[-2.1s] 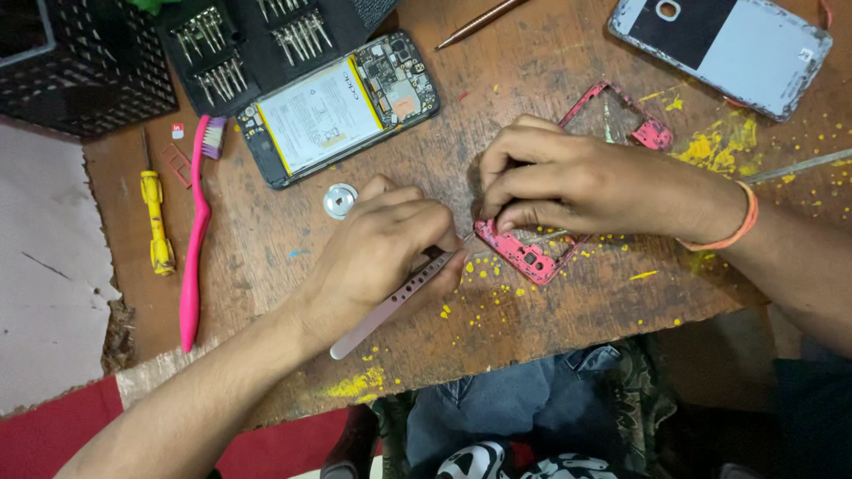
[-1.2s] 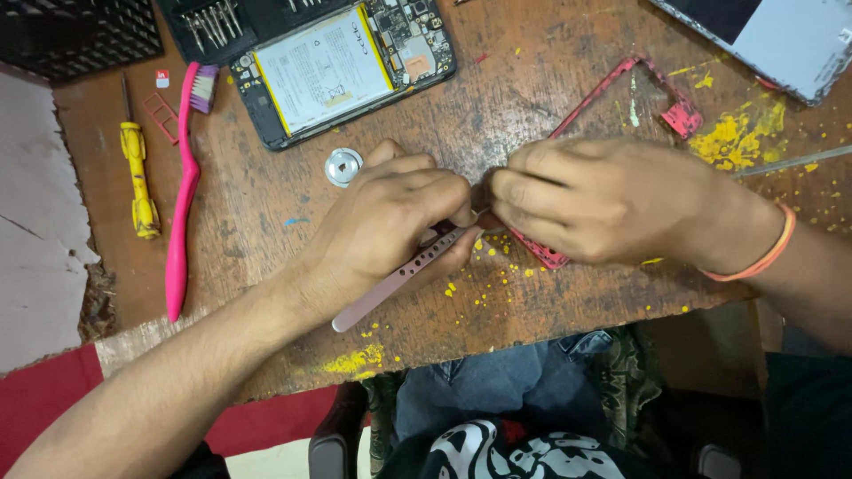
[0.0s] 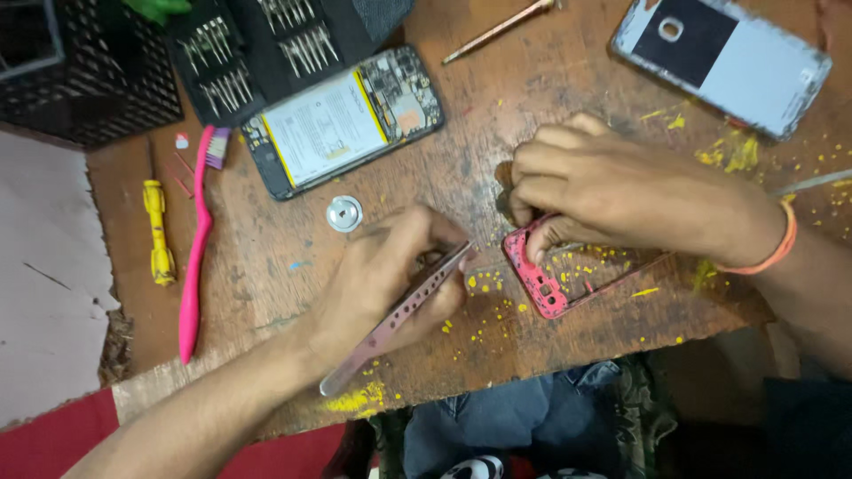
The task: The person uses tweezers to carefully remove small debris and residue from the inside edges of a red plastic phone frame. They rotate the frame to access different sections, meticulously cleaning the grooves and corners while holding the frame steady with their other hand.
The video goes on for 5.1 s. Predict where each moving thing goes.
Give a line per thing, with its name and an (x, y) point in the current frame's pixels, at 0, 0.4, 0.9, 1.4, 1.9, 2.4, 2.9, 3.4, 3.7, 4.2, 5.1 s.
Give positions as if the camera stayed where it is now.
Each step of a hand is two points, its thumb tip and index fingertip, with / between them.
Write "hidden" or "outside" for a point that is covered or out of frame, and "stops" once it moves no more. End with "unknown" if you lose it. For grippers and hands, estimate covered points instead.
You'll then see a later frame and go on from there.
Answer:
red plastic phone frame: (599, 233) (560, 188) (475, 221) (420, 238) stops
metal tweezers: (397, 319) (362, 279) (377, 303) (396, 308) (397, 311) (398, 313) (375, 287) (366, 285) (380, 296) (383, 298) (369, 291)
left hand: (451, 268)/(449, 248) (433, 213)/(410, 202) (429, 231)/(429, 220) (471, 252)/(453, 233) (471, 262)/(454, 245) (474, 260)/(463, 248) (463, 262)/(455, 240) (462, 260)/(447, 242) (465, 262)/(453, 237) (462, 259)/(455, 237) (459, 252)/(446, 237)
right hand: (538, 260)/(529, 212) (569, 115)/(542, 112) (544, 154)/(527, 154) (497, 242)/(504, 219) (500, 249)/(507, 226) (498, 249)/(503, 227) (497, 252)/(500, 233) (496, 251)/(501, 229) (496, 251)/(501, 229) (493, 253)/(496, 234) (493, 246)/(502, 228)

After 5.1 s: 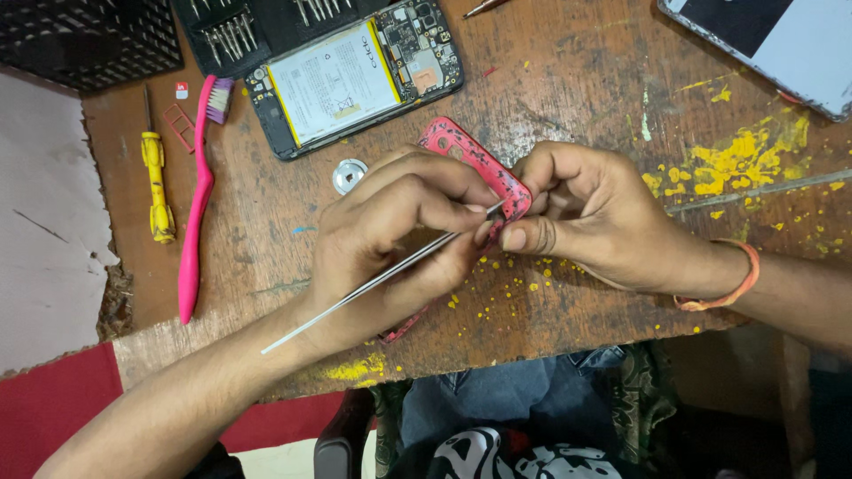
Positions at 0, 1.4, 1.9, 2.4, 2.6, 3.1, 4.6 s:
red plastic phone frame: (438, 226) (437, 244) (459, 265) (479, 256) (480, 269) (464, 277) (458, 274)
metal tweezers: (383, 278) (401, 309) (382, 298) (376, 249) (369, 267) (351, 256) (328, 258)
left hand: (481, 242)/(468, 226) (491, 252)/(474, 246) (476, 230)/(450, 230) (471, 186)/(468, 152) (472, 187)/(467, 174) (457, 182)/(457, 192) (429, 171)/(439, 184)
right hand: (516, 236)/(527, 217) (518, 239)/(518, 221) (521, 215)/(511, 189) (540, 174)/(538, 152) (527, 173)/(520, 154) (530, 192)/(553, 171) (538, 198)/(535, 170)

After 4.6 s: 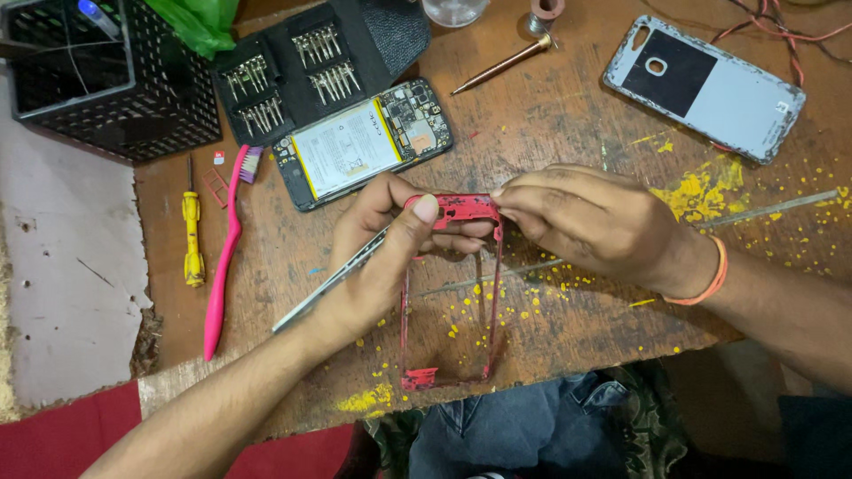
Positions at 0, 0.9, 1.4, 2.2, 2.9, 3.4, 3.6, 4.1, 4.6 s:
red plastic phone frame: (451, 289) (457, 285) (460, 288) (457, 289) (462, 285) (472, 279) (484, 284) (535, 312) (529, 296)
metal tweezers: (339, 275) (342, 275) (351, 278) (350, 278) (349, 276) (360, 286) (364, 287) (404, 305) (406, 294)
left hand: (422, 200)/(433, 214) (425, 207)/(445, 217) (433, 214)/(446, 221) (433, 213)/(444, 223) (429, 207)/(437, 215) (438, 215)/(441, 218) (447, 223)/(440, 229) (488, 253)/(492, 225) (475, 224)/(474, 218)
right hand: (516, 223)/(510, 199) (528, 211)/(508, 191) (525, 221)/(512, 199) (526, 220)/(512, 203) (534, 208)/(505, 193) (514, 217)/(494, 213) (524, 202)/(498, 206) (514, 222)/(505, 227) (519, 227)/(488, 222)

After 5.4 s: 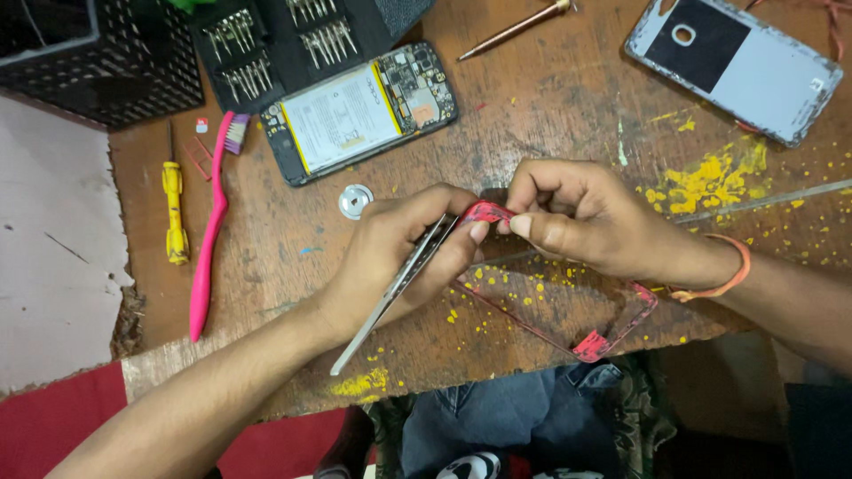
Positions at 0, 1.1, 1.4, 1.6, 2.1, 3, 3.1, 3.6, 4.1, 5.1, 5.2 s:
red plastic phone frame: (549, 277) (553, 293) (540, 289) (536, 284) (550, 278) (556, 138) (555, 140) (545, 149) (544, 145) (552, 142) (554, 141)
metal tweezers: (395, 291) (411, 311) (401, 305) (394, 295) (419, 330) (412, 313) (411, 313) (420, 322) stops
left hand: (484, 231)/(482, 216) (491, 249)/(491, 230) (483, 243)/(484, 229) (477, 237)/(482, 228) (488, 249)/(480, 230) (496, 264)/(483, 245) (498, 262)/(486, 243) (504, 270)/(492, 250) (489, 264)/(497, 232) (508, 266)/(496, 243) (505, 264)/(493, 244)
right hand: (518, 224)/(518, 231) (499, 235)/(517, 246) (512, 234)/(499, 245) (523, 236)/(500, 239) (499, 242)/(504, 245) (506, 236)/(503, 217) (507, 230)/(504, 218) (509, 217)/(516, 230) (489, 246)/(499, 234) (518, 217)/(503, 221) (504, 226)/(499, 221)

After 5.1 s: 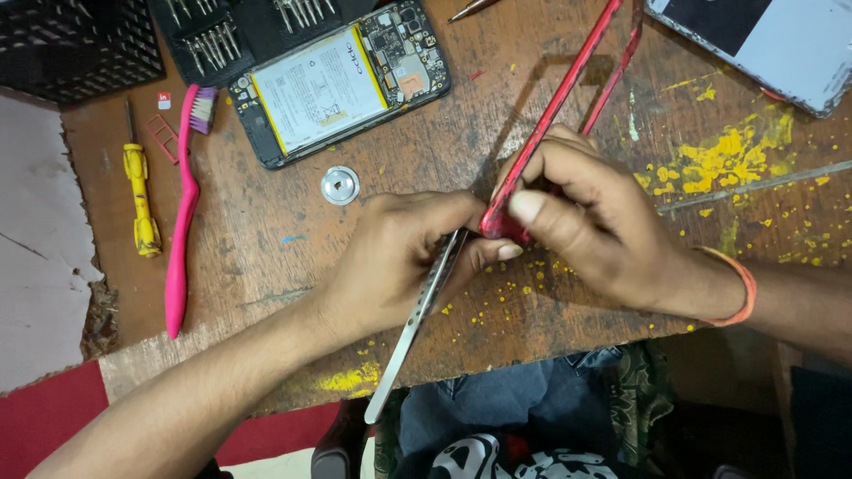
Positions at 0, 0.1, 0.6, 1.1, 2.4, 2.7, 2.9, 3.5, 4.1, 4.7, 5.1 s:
red plastic phone frame: (564, 113) (567, 112) (567, 104) (571, 101) (586, 112) (589, 110) (586, 111) (586, 110) (559, 139) (540, 151) (546, 151)
metal tweezers: (418, 319) (420, 322) (416, 316) (422, 324) (406, 308) (405, 307) (402, 306) (420, 314) (396, 342) (427, 323) (431, 313)
left hand: (513, 260)/(498, 233) (508, 257)/(495, 234) (512, 257)/(494, 231) (509, 253)/(496, 230) (506, 257)/(494, 234) (502, 254)/(488, 232) (504, 253)/(494, 229) (513, 264)/(498, 235) (483, 256)/(461, 253) (499, 276)/(476, 277) (506, 269)/(485, 266)
right hand: (524, 204)/(506, 206) (508, 213)/(501, 206) (519, 194)/(506, 206) (518, 209)/(504, 204) (532, 188)/(521, 180) (532, 192)/(520, 184) (531, 197)/(522, 183) (527, 213)/(517, 185) (543, 273)/(571, 233) (548, 290)/(559, 244) (547, 292)/(552, 243)

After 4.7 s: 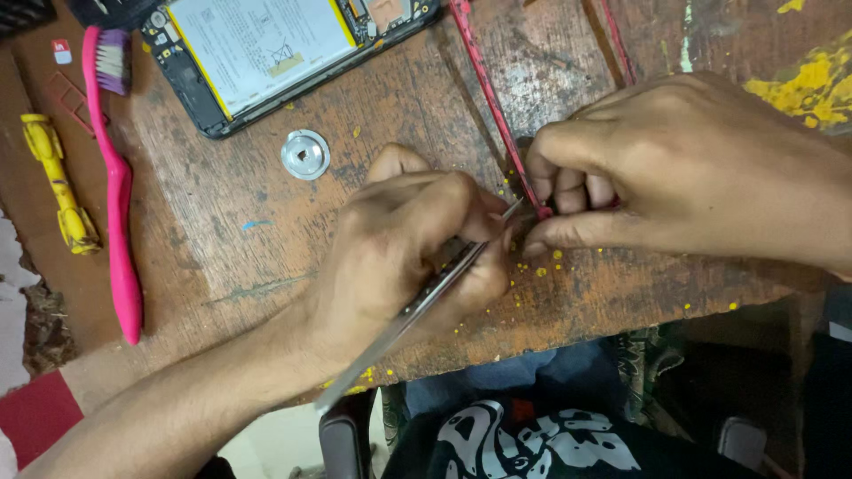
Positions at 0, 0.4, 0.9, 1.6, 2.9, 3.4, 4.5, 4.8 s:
red plastic phone frame: (552, 80) (561, 80) (557, 82) (550, 107) (558, 108) (549, 97) (539, 94) (542, 88)
metal tweezers: (421, 305) (425, 294) (427, 295) (437, 290) (434, 282) (419, 268) (426, 281) (423, 274)
left hand: (505, 243)/(478, 249) (514, 236)/(489, 235) (512, 243)/(484, 246) (512, 263)/(488, 257) (519, 252)/(488, 244) (510, 239)/(475, 232) (501, 256)/(475, 259) (503, 254)/(480, 247)
right hand: (558, 251)/(572, 195) (558, 253)/(564, 195) (557, 248)/(561, 198) (537, 250)/(560, 205) (551, 245)/(565, 212) (532, 250)/(555, 205) (528, 245)/(546, 197) (529, 247)/(546, 197)

